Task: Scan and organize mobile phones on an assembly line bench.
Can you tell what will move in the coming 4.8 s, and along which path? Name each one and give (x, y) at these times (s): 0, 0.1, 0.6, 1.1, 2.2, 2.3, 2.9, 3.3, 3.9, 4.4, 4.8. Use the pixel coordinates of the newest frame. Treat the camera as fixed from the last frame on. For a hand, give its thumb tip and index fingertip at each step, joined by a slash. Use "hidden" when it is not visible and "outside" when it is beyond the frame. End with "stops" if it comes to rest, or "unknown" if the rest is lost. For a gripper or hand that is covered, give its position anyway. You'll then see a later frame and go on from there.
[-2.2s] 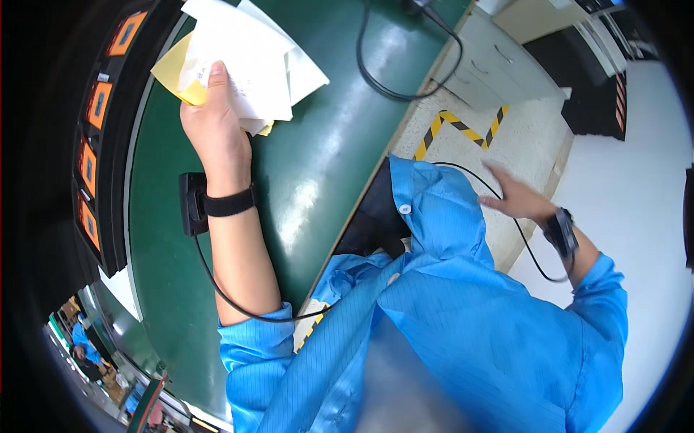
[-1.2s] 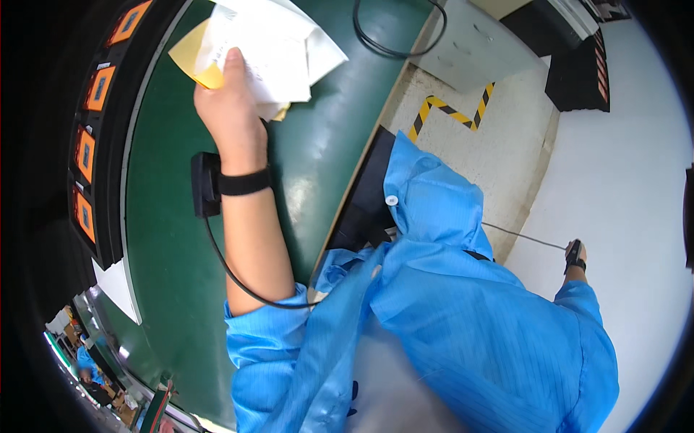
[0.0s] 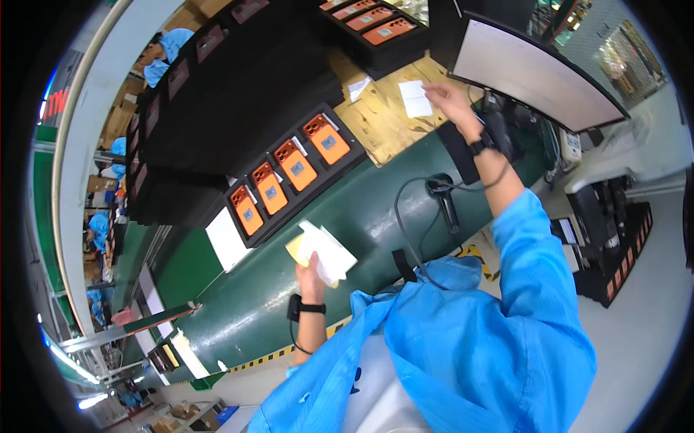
bunch of white and yellow papers: (322, 253) (332, 269) (349, 281) (335, 237) (380, 257) (373, 254) (334, 320) (326, 300) (351, 268) (280, 323) (266, 384)
white paper slip: (414, 99) (415, 98) (409, 105) (378, 113) hidden hidden hidden (364, 118) hidden hidden hidden
folded white paper scrap: (358, 88) (358, 88) (358, 88) (358, 88) (358, 88) (358, 88) (349, 121) (344, 115) hidden hidden hidden
left hand: (315, 255)/(314, 248) (323, 272)/(319, 264) (340, 284)/(337, 280) (330, 238)/(326, 231) (387, 268)/(386, 249) (374, 265)/(371, 248) (332, 322)/(331, 314) (323, 296)/(322, 289) (344, 277)/(344, 261) (279, 329)/(276, 319) (268, 389)/(264, 382)
right hand: (423, 99)/(423, 94) (415, 108)/(425, 100) (413, 107)/(424, 106) (396, 108)/(400, 105) (373, 91)/(373, 91) (387, 85)/(386, 83) (369, 124)/(374, 110) (379, 105)/(375, 106) (362, 271)/(361, 265) (284, 324)/(288, 317) (264, 379)/(262, 376)

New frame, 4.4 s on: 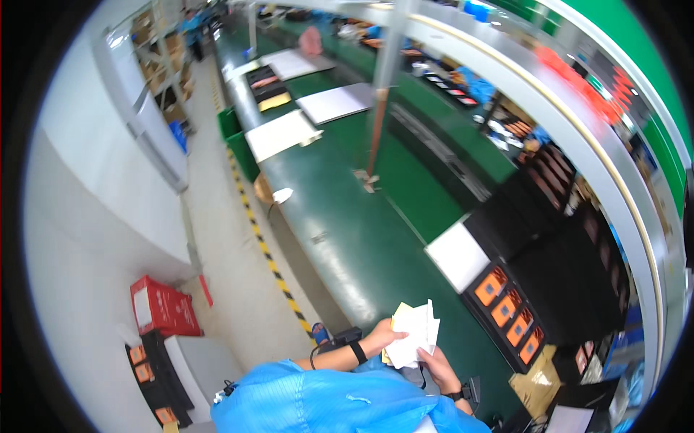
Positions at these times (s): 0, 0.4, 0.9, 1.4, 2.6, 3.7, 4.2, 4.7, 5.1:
bunch of white and yellow papers: (412, 334) (300, 285) (242, 253) (222, 195) (214, 149) hidden hidden hidden hidden
left hand: (408, 334)/(411, 325) (297, 290)/(299, 277) (239, 254)/(244, 248) (223, 196)/(222, 192) (211, 151)/(213, 150) (254, 90)/(253, 84) (271, 81)/(273, 83) (272, 86)/(273, 82) (256, 120)/(257, 122)
right hand: (424, 347)/(416, 341) (313, 288)/(313, 281) (245, 244)/(243, 241) (231, 191)/(232, 190) (252, 124)/(252, 126) (258, 115)/(261, 117) (251, 121)/(256, 122) (252, 123)/(256, 124) (264, 151)/(267, 155)

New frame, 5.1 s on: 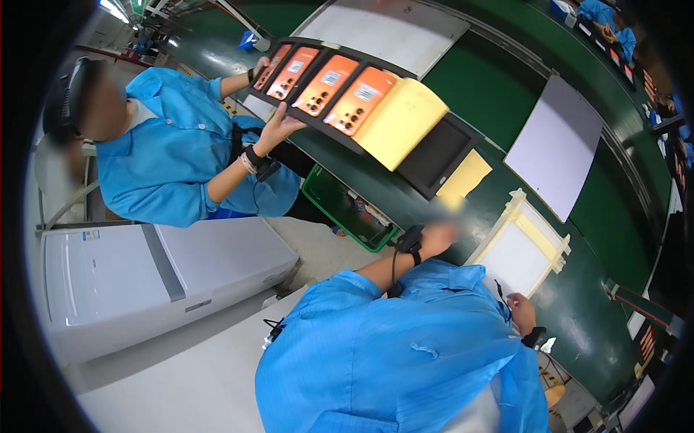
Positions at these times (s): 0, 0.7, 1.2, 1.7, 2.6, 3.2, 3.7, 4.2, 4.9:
crumpled white tissue: (548, 345) (548, 345) (548, 345) (548, 345) (548, 345) (486, 313) (358, 206) hidden hidden
left hand: (453, 233)/(454, 233) (419, 263)/(421, 263) (425, 276)/(424, 275) (386, 262)/(385, 261) (532, 337)/(545, 332) (469, 319)/(480, 309) (362, 225)/(359, 213) (419, 260)/(419, 262) (459, 300)/(457, 295)
right hand: (509, 300)/(510, 297) (514, 317)/(512, 314) (515, 321)/(511, 319) (438, 382)/(436, 380) (434, 412)/(433, 410) (475, 380)/(472, 380) (476, 384)/(473, 383) (434, 380)/(432, 379) (418, 391)/(419, 387)

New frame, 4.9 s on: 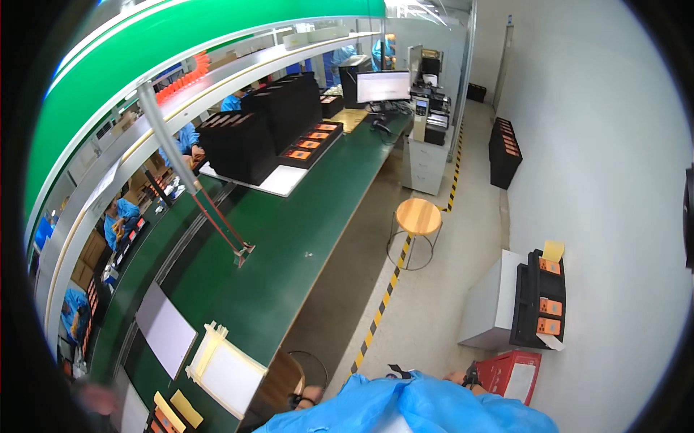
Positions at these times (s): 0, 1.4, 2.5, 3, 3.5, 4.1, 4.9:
left hand: (319, 390)/(317, 391) (336, 252)/(336, 244) (352, 267)/(355, 268) (358, 310)/(357, 315) (355, 281)/(354, 286) (349, 270)/(348, 276) (346, 278)/(344, 284)
right hand: (443, 384)/(441, 383) (441, 294)/(441, 299) (423, 236)/(424, 241) (422, 236)/(423, 241) (424, 235)/(425, 240) (444, 250)/(445, 255) (455, 259)/(456, 264)

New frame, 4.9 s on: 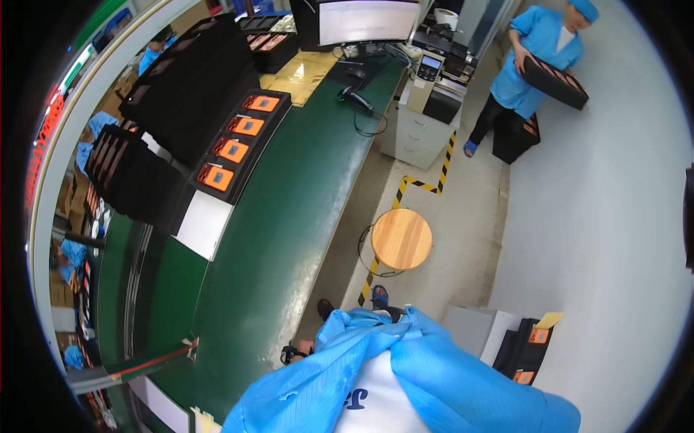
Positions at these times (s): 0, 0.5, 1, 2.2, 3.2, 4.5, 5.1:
stack of black foam trays with orange phones: (554, 82) (554, 82) (554, 82) (554, 82) (554, 82) (322, 178) (299, 176)
left hand: (311, 338)/(309, 341) (324, 323)/(320, 323) (353, 300)/(353, 301) (259, 240)/(250, 245) (279, 249)/(269, 243) (232, 271)/(234, 264) (261, 267)/(262, 255)
right hand: (442, 323)/(442, 326) (448, 337)/(447, 339) (454, 319)/(453, 318) (446, 284)/(446, 284) (417, 230)/(414, 232) (354, 138)/(352, 134) (353, 139)/(353, 125)

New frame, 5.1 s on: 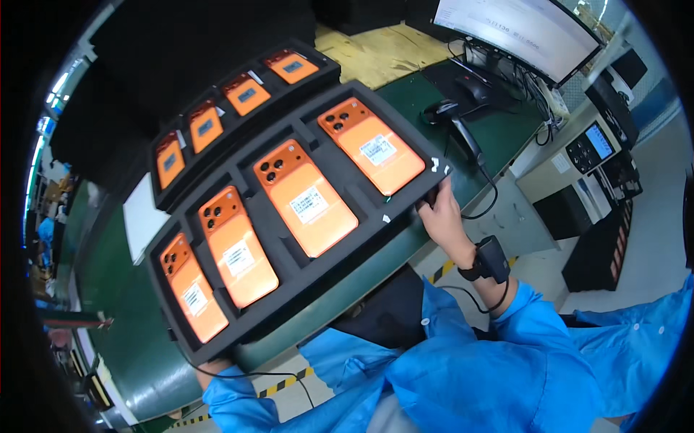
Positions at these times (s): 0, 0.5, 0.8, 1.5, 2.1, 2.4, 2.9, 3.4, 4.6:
stack of black foam trays with orange phones: (293, 216) (289, 225) (285, 228) (294, 231) (283, 222) (290, 250) stops
black corded barcode scanner: (453, 123) (453, 123) (453, 123) (467, 160) (637, 195) (650, 234) (627, 170) (616, 130) hidden
left hand: (177, 316)/(188, 299) (158, 312)/(172, 291) (124, 289)/(127, 267) (304, 155)/(292, 122) (302, 147)/(294, 116) (447, 330)/(468, 306) (470, 332)/(466, 326) (499, 352)/(502, 340) (356, 349)/(355, 345)
right hand: (419, 202)/(434, 176) (423, 187)/(424, 160) (459, 146)/(457, 129) (491, 167)/(463, 158) (640, 202)/(637, 208) (653, 251)/(646, 248) (652, 220)/(639, 199) (643, 162)/(622, 165) (515, 370)/(512, 361)

